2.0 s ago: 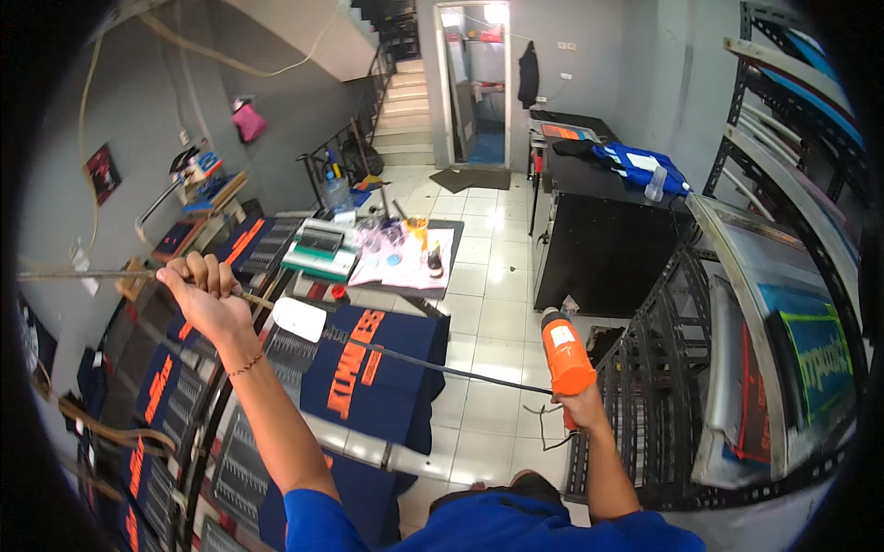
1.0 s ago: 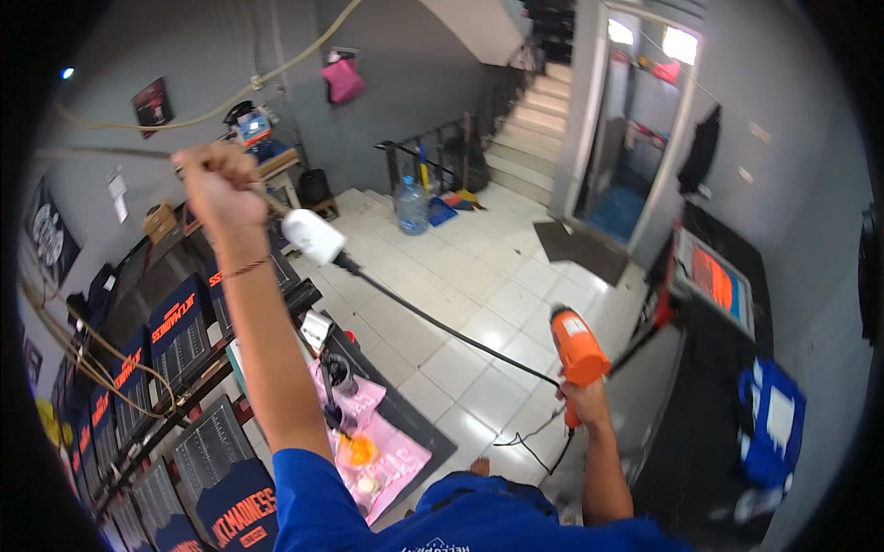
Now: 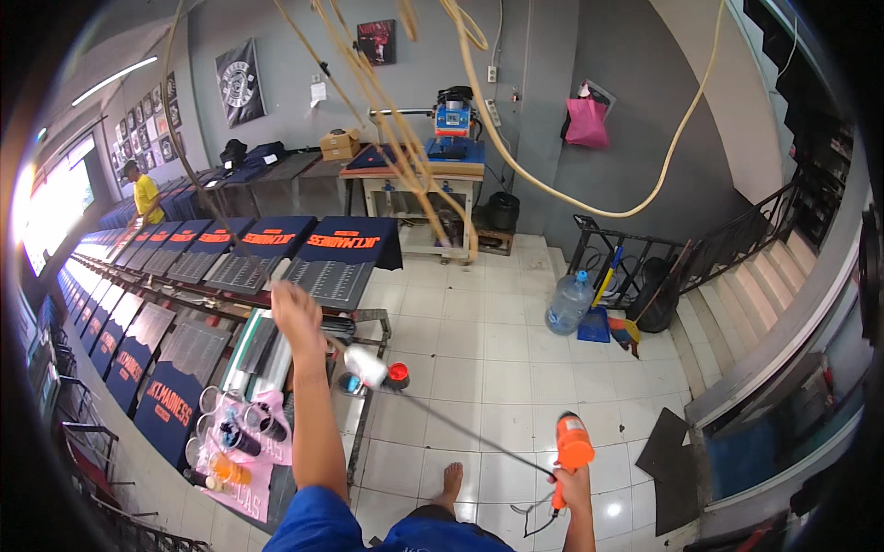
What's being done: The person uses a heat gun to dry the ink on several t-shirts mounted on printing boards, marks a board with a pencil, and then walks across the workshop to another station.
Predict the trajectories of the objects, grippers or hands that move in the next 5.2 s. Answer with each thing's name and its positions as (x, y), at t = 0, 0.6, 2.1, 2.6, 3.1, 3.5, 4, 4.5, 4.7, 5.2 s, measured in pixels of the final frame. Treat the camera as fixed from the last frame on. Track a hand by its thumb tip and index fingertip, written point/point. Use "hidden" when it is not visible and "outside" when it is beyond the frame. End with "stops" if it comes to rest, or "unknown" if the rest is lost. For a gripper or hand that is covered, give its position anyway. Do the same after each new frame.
orange heat gun: (572, 446) (594, 337) (511, 211) (464, 201) (411, 198) (369, 194) (329, 202) (307, 195) (319, 197) (354, 212)
power cord with white socket: (365, 366) (481, 224) hidden hidden (368, 234) (312, 229) (317, 217) (409, 230) (416, 246) (396, 268)
left hand: (283, 275)/(302, 293) (461, 165)/(473, 177) unknown
right hand: (557, 470)/(560, 455) (577, 360)/(579, 350) (517, 219)/(512, 218) (473, 208)/(468, 207) (420, 203)/(413, 202) (377, 199)/(374, 198) (340, 203)/(336, 205) (321, 189)/(315, 195) (328, 187)/(323, 196) (354, 202)/(353, 212)

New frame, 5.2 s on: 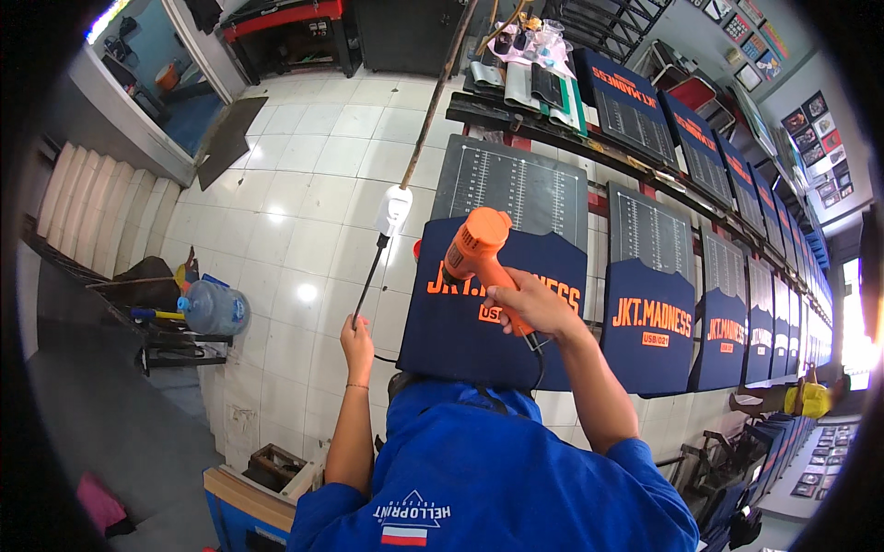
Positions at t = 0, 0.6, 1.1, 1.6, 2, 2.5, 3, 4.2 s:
orange heat gun: (479, 248) (466, 237) (462, 235) (464, 236) (461, 250) (449, 258) (456, 262) (466, 253)
power cord with white socket: (394, 211) (378, 200) (370, 219) (381, 213) (382, 213) (387, 207) (401, 195) (436, 216)
left hand: (358, 315)/(366, 325) (333, 312)/(341, 325) (337, 323)/(344, 333) (340, 319)/(346, 330) (342, 321)/(347, 332) (346, 317)/(351, 330) (355, 309)/(360, 321) (403, 313)/(403, 313)
right hand: (491, 290)/(488, 285) (474, 282)/(475, 276) (472, 282)/(473, 273) (472, 284)/(474, 280) (471, 301)/(471, 292) (459, 310)/(461, 302) (465, 315)/(466, 304) (473, 304)/(474, 298)

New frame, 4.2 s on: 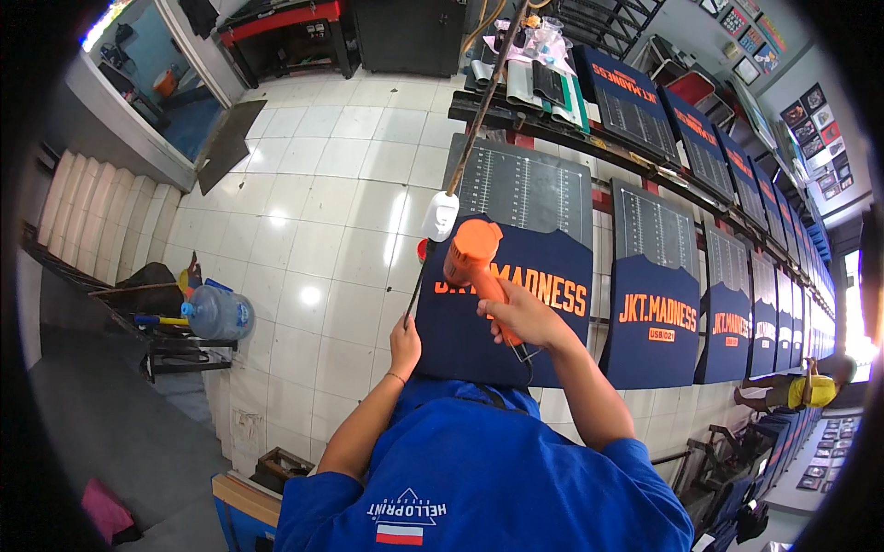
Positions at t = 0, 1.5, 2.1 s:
orange heat gun: (474, 254) (503, 241) (500, 264)
right hand: (482, 305)/(483, 299) (500, 287)/(502, 279) (502, 313)/(504, 310)

